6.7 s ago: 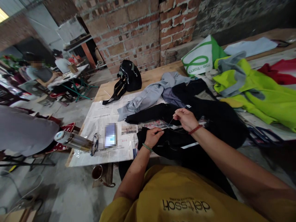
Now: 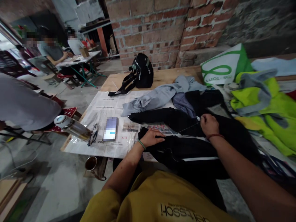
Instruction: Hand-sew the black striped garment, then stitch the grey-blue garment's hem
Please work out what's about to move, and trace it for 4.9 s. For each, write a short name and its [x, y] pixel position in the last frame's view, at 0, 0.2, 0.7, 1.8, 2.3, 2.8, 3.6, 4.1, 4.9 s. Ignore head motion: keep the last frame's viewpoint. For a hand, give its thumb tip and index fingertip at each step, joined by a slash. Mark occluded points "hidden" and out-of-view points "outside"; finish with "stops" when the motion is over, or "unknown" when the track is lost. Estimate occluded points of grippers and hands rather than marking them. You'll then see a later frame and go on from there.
black garment with white stripe: [194, 151] [194, 150] [193, 151] [191, 151] [190, 151] [186, 151] [184, 151] [183, 153] [183, 156]
sewing needle with thread: [201, 119] [203, 118] hidden [163, 132] [164, 132] [162, 130] [164, 130] [165, 132] [171, 130]
left hand: [165, 140]/[165, 138] [162, 137]/[163, 130] [160, 133]/[161, 134] [162, 137]/[163, 135] [163, 137]/[163, 136] [164, 138]/[165, 137] [165, 138]/[167, 137] [165, 137]/[167, 137] [164, 133]/[163, 135]

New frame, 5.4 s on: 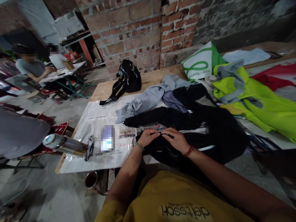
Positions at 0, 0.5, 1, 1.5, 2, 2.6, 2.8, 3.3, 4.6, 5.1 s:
black garment with white stripe: [192, 141] [191, 141] [191, 141] [191, 141] [184, 145] [188, 143] stops
sewing needle with thread: [161, 133] [160, 132] [161, 130] [161, 129] [175, 118] [201, 101] [205, 100] [209, 101] [162, 136] [162, 135]
right hand: [163, 134]/[160, 134] [162, 133]/[160, 134] [163, 130]/[162, 131] [164, 125]/[165, 126] [175, 115]/[176, 116] [201, 104]/[198, 102] [208, 101]/[205, 99] [212, 101]/[209, 100] [163, 139]/[162, 141] [163, 137]/[161, 139]

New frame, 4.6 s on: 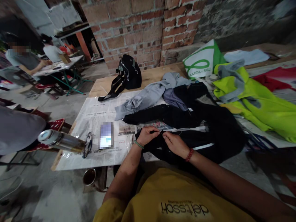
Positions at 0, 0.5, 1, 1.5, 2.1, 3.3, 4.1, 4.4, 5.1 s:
black garment with white stripe: [190, 140] [190, 140] [191, 140] [194, 139] [194, 136] [197, 136] [190, 141] [190, 141] [185, 145]
sewing needle with thread: [163, 133] [162, 132] [164, 130] [165, 127] [162, 126] [168, 124] [204, 103] [211, 99] [160, 127]
right hand: [164, 136]/[162, 139] [163, 135]/[162, 136] [165, 134]/[163, 131] [166, 128]/[165, 125] [163, 126]/[162, 127] [169, 122]/[170, 123] [207, 99]/[208, 100] [214, 97]/[215, 96] [161, 127]/[157, 128]

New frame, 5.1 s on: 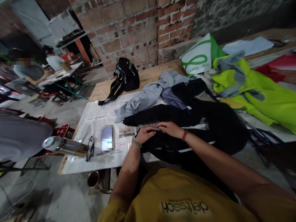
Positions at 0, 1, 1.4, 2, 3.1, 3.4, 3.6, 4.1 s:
right hand: [159, 128]/[155, 128] [162, 133]/[159, 135] [162, 133]/[158, 134] [160, 134]/[159, 132] [160, 133]/[160, 132] [160, 133]/[160, 133] [160, 134]/[160, 133] [161, 132]/[158, 130]

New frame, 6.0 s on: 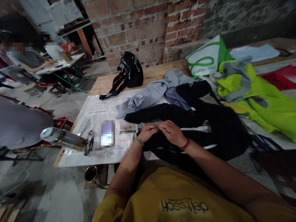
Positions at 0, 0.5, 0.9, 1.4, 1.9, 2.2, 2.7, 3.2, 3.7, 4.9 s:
black garment with white stripe: [193, 139] [191, 140] [190, 139] [177, 145] [179, 144] [187, 143] [200, 145] [203, 152] [210, 151] [194, 146]
sewing needle with thread: [159, 126] [159, 125] [159, 124] [161, 120] [169, 110] [191, 103] [256, 116] [262, 145] [184, 164] [160, 150]
left hand: [160, 130]/[158, 133] [158, 128]/[155, 133] [158, 128]/[154, 133] [157, 130]/[155, 133] [158, 130]/[157, 134] [158, 130]/[158, 133] [160, 131]/[160, 135] [158, 152]/[151, 157] [159, 154]/[159, 151] [158, 155]/[159, 153]
right hand: [161, 128]/[159, 129] [160, 125]/[160, 125] [160, 125]/[160, 125] [160, 120]/[162, 119] [169, 107]/[171, 106] [193, 100]/[195, 98] [263, 114]/[267, 112] [266, 143]/[260, 136] [189, 166]/[180, 162] [162, 152]/[160, 153]

